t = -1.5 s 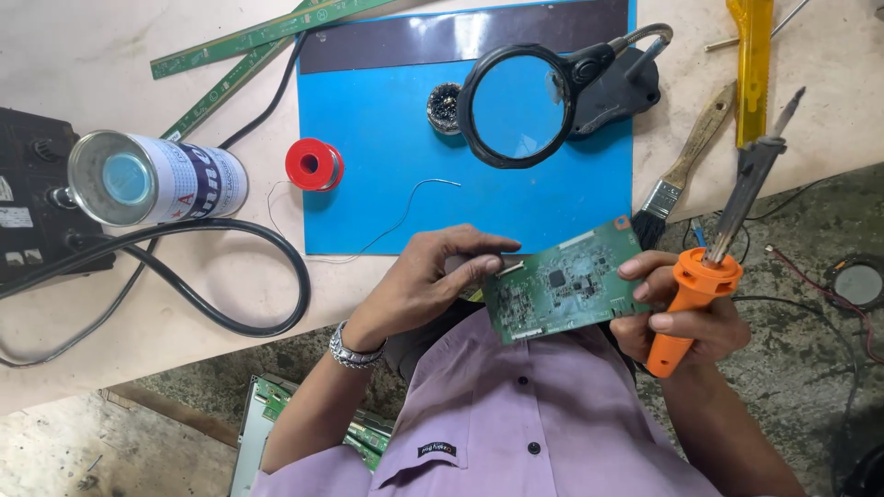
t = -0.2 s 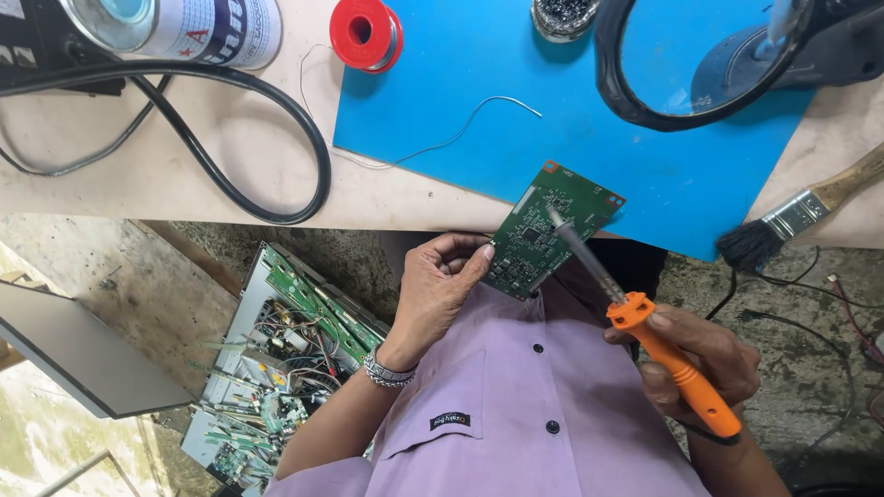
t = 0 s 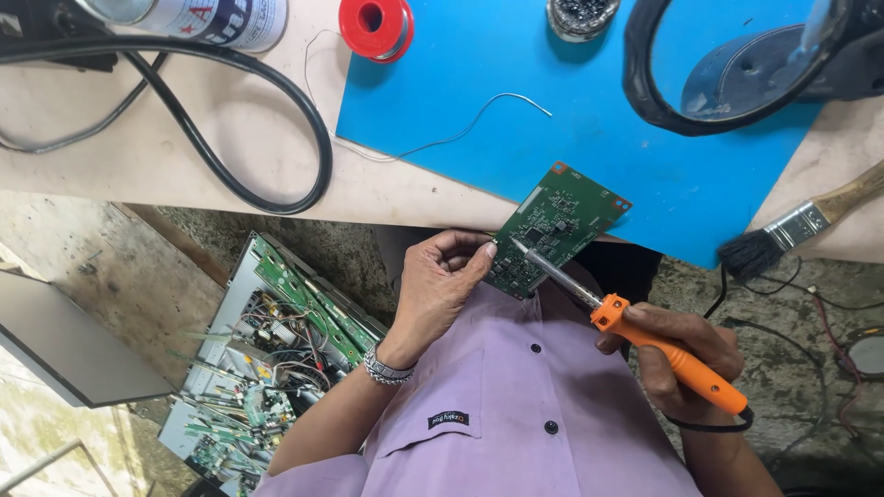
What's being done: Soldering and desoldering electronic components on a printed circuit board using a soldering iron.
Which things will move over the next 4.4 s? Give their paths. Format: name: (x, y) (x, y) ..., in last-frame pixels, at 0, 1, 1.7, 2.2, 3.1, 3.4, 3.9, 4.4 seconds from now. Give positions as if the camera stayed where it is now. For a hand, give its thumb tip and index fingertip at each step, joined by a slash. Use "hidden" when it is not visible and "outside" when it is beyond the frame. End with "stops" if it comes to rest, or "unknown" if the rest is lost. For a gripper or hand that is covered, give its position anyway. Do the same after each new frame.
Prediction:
green circuit board: (552, 231) (556, 229) (551, 230) (552, 222) (571, 189) (568, 174) stops
orange-handled soldering iron: (610, 313) (595, 304) (676, 321) (567, 296) (678, 260) (684, 220) (681, 291) (579, 263)
small round metal cup with dark residue: (581, 14) (581, 14) (581, 14) (581, 14) (581, 14) (581, 14) (542, 97) (494, 150)
left hand: (493, 247)/(496, 246) (493, 246)/(496, 246) (492, 247)/(495, 248) (500, 249)/(496, 243) (555, 243)/(549, 235) (559, 107)/(540, 47) (566, 131)/(548, 48) (512, 181)/(500, 110)
right hand: (645, 339)/(635, 315) (625, 321)/(617, 305) (709, 371)/(712, 340) (534, 336)/(555, 326) (624, 285)/(651, 276) (637, 251)/(654, 239) (663, 355)/(713, 300) (616, 303)/(621, 262)

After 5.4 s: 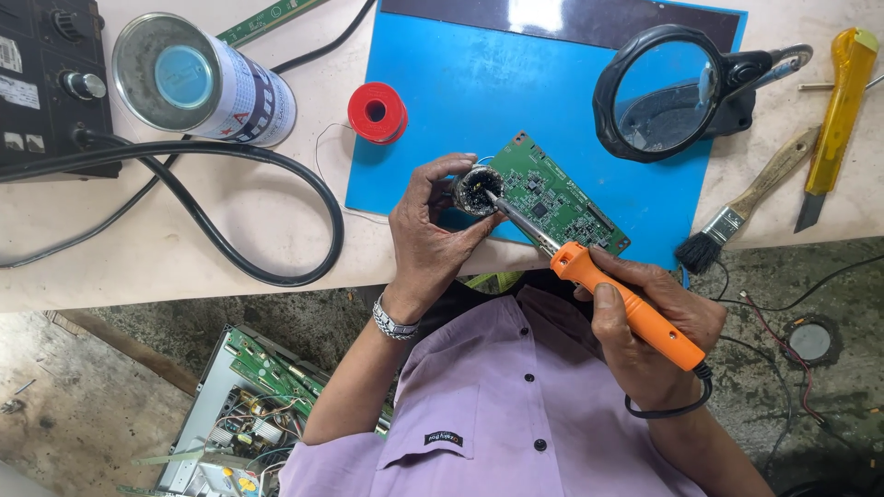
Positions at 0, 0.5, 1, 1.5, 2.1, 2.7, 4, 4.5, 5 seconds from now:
orange-handled soldering iron: (572, 262) (573, 294) (597, 321) (641, 316) (646, 311) (629, 312) (645, 314) (661, 303) (652, 296)
small round metal cup with dark residue: (478, 192) (482, 221) (508, 249) (509, 246) (507, 246) (527, 250) (510, 244) stops
left hand: (505, 209)/(469, 166) (502, 239)/(467, 201) (528, 267)/(496, 237) (535, 259)/(495, 231) (536, 258)/(493, 229) (530, 261)/(519, 229) (533, 259)/(499, 225) (532, 261)/(498, 226) (527, 260)/(490, 224)
right hand: (606, 283)/(600, 257) (607, 316)/(602, 288) (630, 344)/(624, 313) (680, 335)/(669, 306) (685, 331)/(674, 303) (669, 330)/(657, 303) (685, 329)/(672, 305) (702, 330)/(686, 299) (694, 317)/(680, 291)

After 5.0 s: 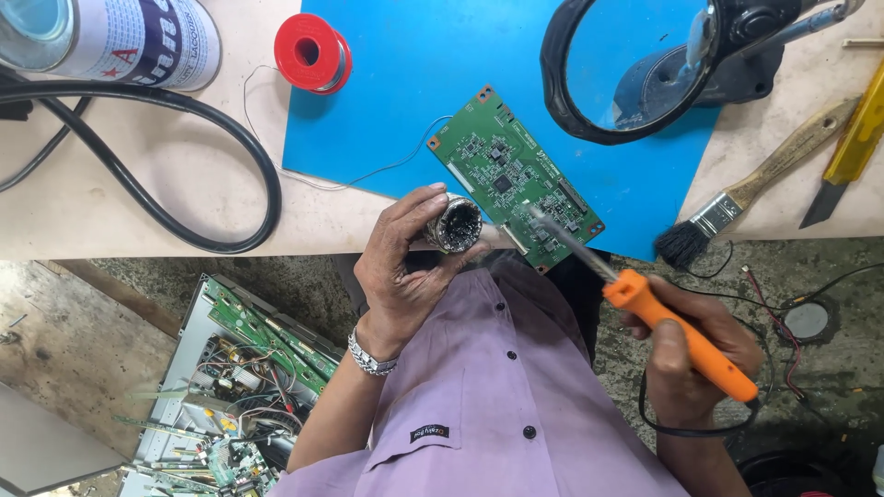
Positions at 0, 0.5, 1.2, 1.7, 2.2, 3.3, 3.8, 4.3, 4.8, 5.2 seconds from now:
orange-handled soldering iron: (626, 290) (620, 316) (586, 298) (591, 297) (612, 303) (599, 303) (611, 305) (610, 307) (603, 312) (598, 307)
small round metal cup with dark residue: (457, 225) (473, 225) (473, 230) (477, 230) (458, 220) (487, 236) (470, 227) (471, 230) (489, 239) (489, 241)
left hand: (484, 244)/(439, 204) (499, 247)/(457, 198) (495, 252)/(463, 207) (498, 256)/(468, 210) (479, 237)/(441, 196) (508, 260)/(479, 214) (488, 246)/(457, 205) (495, 251)/(458, 209) (510, 264)/(479, 215) (507, 265)/(481, 224)
right hand: (667, 321)/(659, 286) (666, 348)/(659, 309) (624, 320)/(618, 288) (627, 318)/(622, 290) (651, 327)/(641, 296) (640, 327)/(630, 294) (650, 328)/(642, 299) (650, 333)/(641, 301) (645, 336)/(636, 304) (637, 331)/(630, 299)

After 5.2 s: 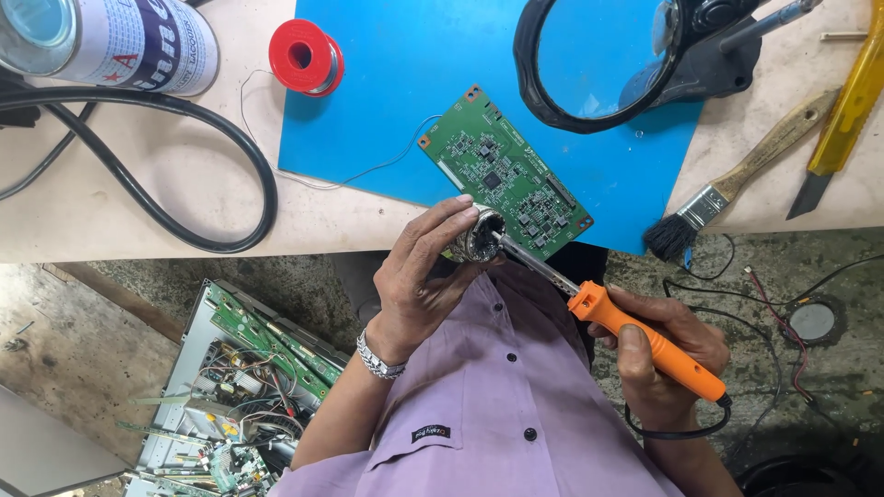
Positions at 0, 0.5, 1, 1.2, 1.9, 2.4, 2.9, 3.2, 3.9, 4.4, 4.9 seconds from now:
orange-handled soldering iron: (588, 301) (602, 302) (609, 305) (611, 315) (586, 301) (599, 301) (610, 301) (599, 295) (605, 296) (604, 303) (606, 310)
small round metal cup with dark residue: (478, 235) (454, 224) (460, 227) (473, 231) (482, 235) (480, 231) (462, 229) (463, 230) (461, 229) (464, 229) (468, 234)
left hand: (496, 260)/(469, 217) (471, 244)/(439, 207) (482, 245)/(448, 209) (492, 252)/(462, 211) (492, 256)/(474, 218) (482, 248)/(472, 215) (469, 241)/(451, 212) (471, 244)/(451, 213) (465, 242)/(447, 212) (474, 246)/(451, 214) (483, 251)/(456, 216)
right hand: (627, 324)/(620, 293) (640, 325)/(632, 296) (646, 331)/(639, 299) (650, 337)/(642, 303) (622, 321)/(617, 292) (641, 322)/(629, 293) (644, 321)/(636, 294) (634, 315)/(626, 291) (639, 317)/(630, 292) (639, 326)/(630, 297) (644, 333)/(637, 302)

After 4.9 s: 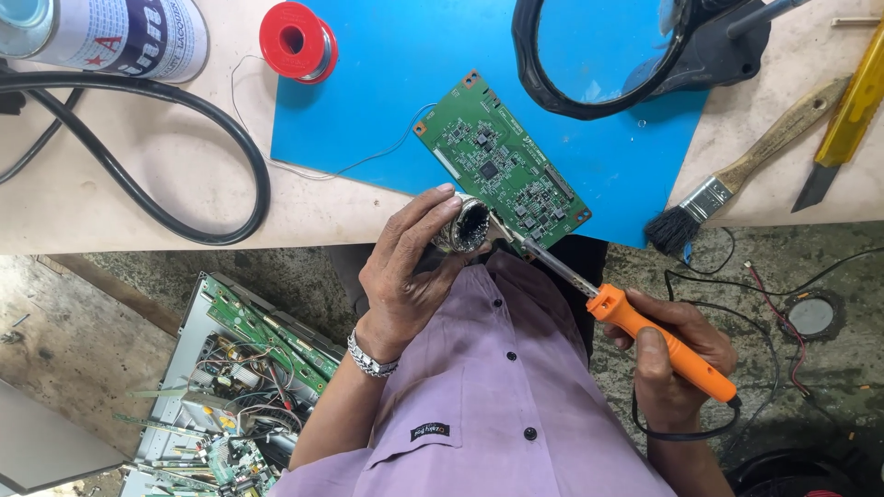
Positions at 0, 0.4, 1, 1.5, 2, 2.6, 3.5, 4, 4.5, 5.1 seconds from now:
small round metal cup with dark residue: (466, 225) (479, 232) (465, 227) (465, 230) (476, 233) (491, 243) (464, 230) (476, 237) (489, 247) (462, 233)
left hand: (482, 243)/(453, 207) (490, 253)/(472, 215) (480, 247)/(454, 214) (474, 246)/(451, 214) (489, 254)/(467, 215) (497, 264)/(484, 228) (474, 246)/(454, 213) (490, 256)/(469, 220) (495, 264)/(484, 232) (479, 249)/(450, 216)
right hand: (645, 327)/(638, 296) (634, 330)/(624, 297) (648, 329)/(639, 298) (641, 325)/(633, 297) (656, 343)/(645, 310) (634, 329)/(627, 298) (640, 322)/(631, 293) (650, 346)/(642, 312) (638, 330)/(627, 302) (642, 327)/(634, 299)

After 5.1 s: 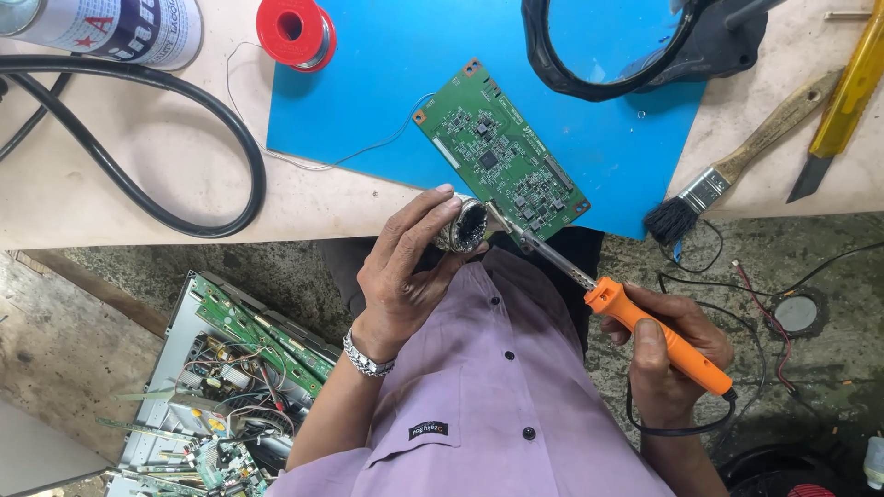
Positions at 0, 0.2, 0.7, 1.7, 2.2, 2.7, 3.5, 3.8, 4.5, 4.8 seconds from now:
orange-handled soldering iron: (605, 295) (609, 297) (611, 300) (616, 309) (608, 301) (621, 304) (602, 301) (613, 300) stops
small round metal cup with dark residue: (464, 225) (463, 223) (470, 227) (482, 233) (465, 225) (471, 230) (493, 237) (459, 218) stops
left hand: (480, 242)/(453, 207) (479, 243)/(451, 206) (488, 248)/(460, 209) (496, 253)/(475, 216) (480, 246)/(455, 210) (487, 251)/(462, 212) (498, 255)/(489, 220) (464, 231)/(447, 201) stops
right hand: (642, 320)/(632, 292) (645, 323)/(636, 293) (649, 328)/(640, 297) (657, 335)/(645, 305) (646, 327)/(637, 297) (659, 333)/(649, 302) (644, 323)/(633, 295) (651, 323)/(641, 292) stops

